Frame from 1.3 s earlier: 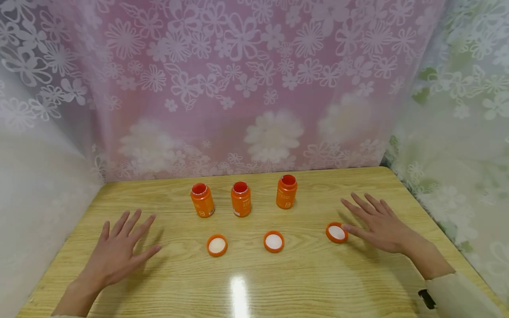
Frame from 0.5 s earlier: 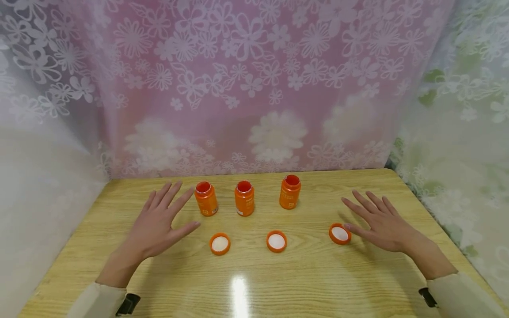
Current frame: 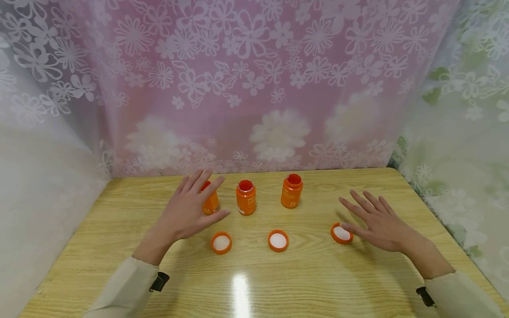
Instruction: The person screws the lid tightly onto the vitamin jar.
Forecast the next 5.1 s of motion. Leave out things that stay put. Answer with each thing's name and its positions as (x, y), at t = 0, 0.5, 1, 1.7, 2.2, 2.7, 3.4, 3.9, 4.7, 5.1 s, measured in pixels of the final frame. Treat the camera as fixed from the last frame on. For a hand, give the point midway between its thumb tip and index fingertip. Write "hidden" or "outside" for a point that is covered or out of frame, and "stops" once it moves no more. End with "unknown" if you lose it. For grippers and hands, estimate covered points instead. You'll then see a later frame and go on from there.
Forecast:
orange vitamin jar: (291, 192) (291, 192) (291, 192) (291, 192) (292, 190) (292, 191) (297, 203) (301, 219) stops
left hand: (232, 195) (252, 184) (281, 179) (298, 182) (300, 184) (302, 184) (312, 199) (314, 215) stops

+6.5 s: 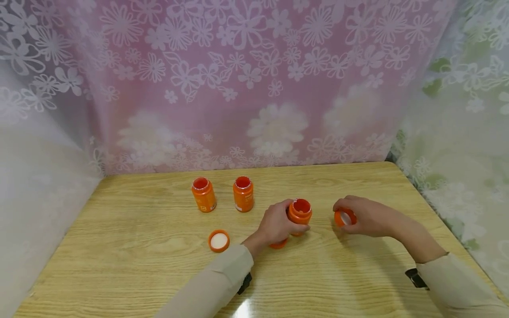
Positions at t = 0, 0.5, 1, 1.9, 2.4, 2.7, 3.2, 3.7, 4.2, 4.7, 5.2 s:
orange screw lid with white liner: (344, 218) (336, 202) (322, 192) (305, 191) (304, 194) (305, 196) (304, 200) (302, 202) stops
right hand: (342, 219) (332, 202) (321, 193) (306, 192) (309, 198) (309, 201) (310, 207) (308, 210) (308, 211) (309, 206) (300, 210)

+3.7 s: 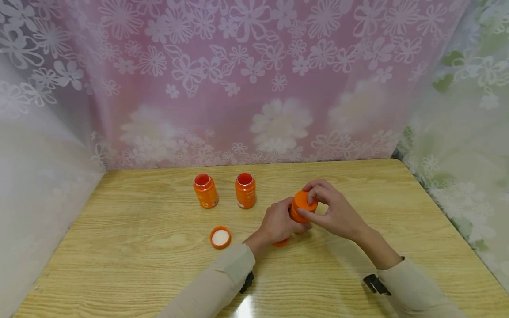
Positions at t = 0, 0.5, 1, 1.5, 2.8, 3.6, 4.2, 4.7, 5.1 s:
right hand: (312, 209) (311, 210) (312, 205) (303, 209) (301, 204) (301, 209) (298, 206) (304, 209) (303, 208)

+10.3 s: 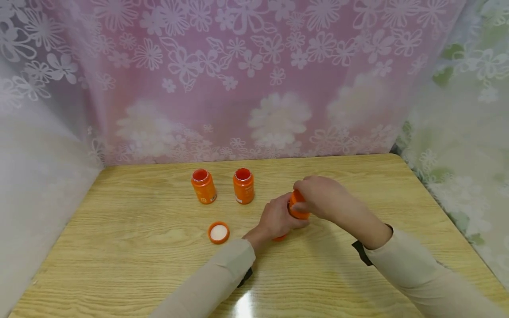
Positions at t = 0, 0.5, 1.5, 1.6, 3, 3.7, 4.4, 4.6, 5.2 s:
orange vitamin jar: (298, 213) (298, 213) (298, 215) (298, 215) (297, 207) (295, 191) stops
orange screw lid with white liner: (300, 198) (301, 203) (300, 206) (300, 206) (299, 194) (296, 180) stops
left hand: (310, 211) (310, 209) (309, 210) (309, 210) (310, 207) (307, 191) (309, 191) (307, 188) (302, 177)
right hand: (303, 205) (299, 205) (299, 206) (299, 206) (310, 196) (331, 195) (335, 213) stops

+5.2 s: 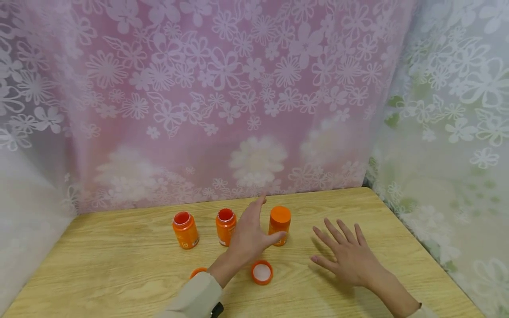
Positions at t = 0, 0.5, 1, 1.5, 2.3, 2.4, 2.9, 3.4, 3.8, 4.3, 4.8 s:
orange screw lid with white liner: (262, 272) (262, 272) (262, 272) (262, 272) (262, 272) (262, 272) (258, 272) (258, 272) (259, 272) (261, 249) (250, 217)
left hand: (281, 210) (255, 206) (235, 209) (234, 216) (236, 219) stops
right hand: (318, 242) (315, 233) (300, 231) (279, 239) (257, 268) (259, 269) (261, 275) (261, 274) (262, 274) (261, 250) (248, 220)

